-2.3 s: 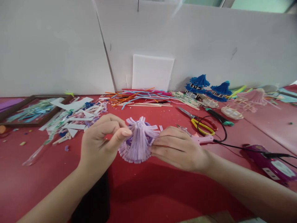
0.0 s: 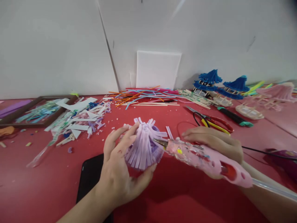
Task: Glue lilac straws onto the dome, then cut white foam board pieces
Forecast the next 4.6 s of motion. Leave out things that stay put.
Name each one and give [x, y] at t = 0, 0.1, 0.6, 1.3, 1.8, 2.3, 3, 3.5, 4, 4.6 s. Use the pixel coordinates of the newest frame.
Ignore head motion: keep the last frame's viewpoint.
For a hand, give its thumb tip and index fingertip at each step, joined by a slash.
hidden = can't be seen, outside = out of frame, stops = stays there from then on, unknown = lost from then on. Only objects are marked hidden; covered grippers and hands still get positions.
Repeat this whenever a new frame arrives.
pink hot glue gun: [204, 159] [202, 158] [197, 161] [195, 156] [198, 155] [195, 157] [199, 161] [199, 162] [219, 157] [215, 152]
right hand: [196, 149]/[187, 142] [194, 152]/[186, 143] [197, 154]/[186, 145] [191, 145]/[187, 147] [191, 151]/[186, 144] [191, 152]/[188, 150] [202, 157]/[195, 154] [201, 157]/[198, 157] [216, 152]/[206, 143] [209, 150]/[204, 147]

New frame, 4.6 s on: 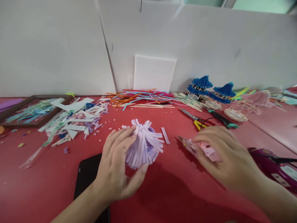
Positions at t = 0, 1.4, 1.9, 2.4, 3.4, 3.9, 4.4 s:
pink hot glue gun: [203, 150] [200, 152] [197, 139] [201, 138] stops
left hand: [140, 162]/[137, 138] [141, 160]/[135, 132] [142, 162]/[136, 132] unknown
right hand: [199, 149]/[194, 146] [217, 151]/[205, 149] [203, 132]/[200, 136] [167, 132]/[170, 134] [161, 140]/[165, 138] [171, 151]/[177, 151] [182, 152]/[183, 160]

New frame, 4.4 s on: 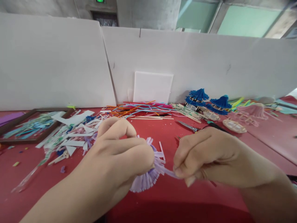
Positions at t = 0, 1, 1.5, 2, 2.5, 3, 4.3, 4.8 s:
left hand: [143, 151]/[143, 165] [138, 157]/[143, 141] [146, 159]/[143, 139] [142, 159]/[140, 135] [146, 164]/[143, 142] [150, 166]/[143, 140] [146, 164]/[143, 141] [148, 165]/[141, 140]
right hand: [186, 182]/[188, 192] [164, 186]/[158, 188] [161, 180]/[158, 186] [160, 187]/[157, 184] [153, 157]/[149, 152] [152, 157]/[147, 158] [167, 156]/[157, 155] [225, 157]/[207, 148]

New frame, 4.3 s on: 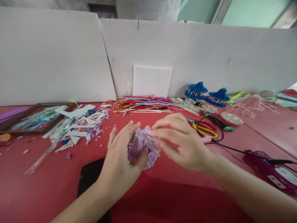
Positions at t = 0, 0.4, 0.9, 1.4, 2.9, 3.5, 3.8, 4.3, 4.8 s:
pink hot glue gun: [204, 140] [204, 140] [195, 128] [181, 138] [197, 150] [195, 152] [194, 153] [191, 155] [191, 155]
left hand: [143, 147]/[140, 127] [145, 147]/[138, 126] [143, 149]/[139, 130] [143, 149]/[139, 131] [145, 144]/[140, 129] [145, 146]/[140, 129] [145, 146]/[141, 129] [151, 156]/[137, 129] [148, 159]/[136, 131]
right hand: [161, 138]/[152, 136] [218, 145]/[202, 137] [202, 135]/[192, 130] [188, 144]/[188, 144] [209, 148]/[196, 138] [147, 140]/[146, 137] [147, 144]/[141, 138] [143, 140]/[136, 135] [141, 139]/[137, 137]

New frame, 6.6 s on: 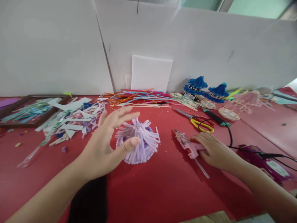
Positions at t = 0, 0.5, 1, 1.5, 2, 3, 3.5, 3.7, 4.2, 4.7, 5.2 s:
pink hot glue gun: [188, 146] [223, 172] [197, 142] [186, 151] [182, 147] [183, 147] [186, 151] [188, 152] [184, 155] [209, 151] [197, 142]
lilac straw-covered dome: [138, 141] [141, 153] [138, 142] [138, 142] [138, 142] stops
left hand: [136, 135]/[139, 116] [141, 153]/[142, 135] [133, 129]/[136, 119] [139, 130]/[140, 120] [132, 131]/[135, 120] [133, 131]/[135, 119] [135, 135]/[137, 120] [136, 138]/[138, 121] [135, 139]/[137, 122] [132, 139]/[132, 121] [110, 132]/[116, 128]
right hand: [205, 147]/[191, 142] [211, 145]/[205, 148] [181, 145]/[178, 140] [181, 148]/[178, 145] [181, 145]/[181, 146] [183, 146]/[181, 145] [188, 150]/[189, 149] [189, 151]/[192, 152] [184, 152]/[189, 154] [200, 146]/[194, 138] [192, 132]/[189, 129]

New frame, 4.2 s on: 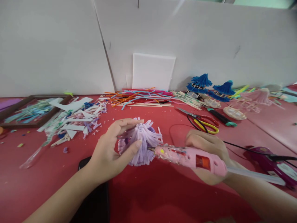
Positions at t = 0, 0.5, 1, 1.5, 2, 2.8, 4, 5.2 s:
pink hot glue gun: [189, 158] [217, 155] [205, 143] [206, 145] stops
short lilac straw: [160, 133] [160, 133] [160, 133] [157, 117] hidden hidden [152, 145] [149, 149]
left hand: [137, 141]/[138, 123] [134, 141]/[134, 122] [111, 134]/[117, 129] [94, 125]/[101, 125] [147, 116]/[148, 118] [137, 123]/[154, 136] [108, 112]/[119, 105] [137, 142]/[137, 123]
right hand: [189, 155]/[195, 158] [206, 148]/[200, 140] [196, 132]/[192, 129] [162, 116]/[163, 122] [152, 121]/[153, 113] [171, 138]/[163, 147] [161, 153]/[159, 159] [161, 158]/[155, 162]

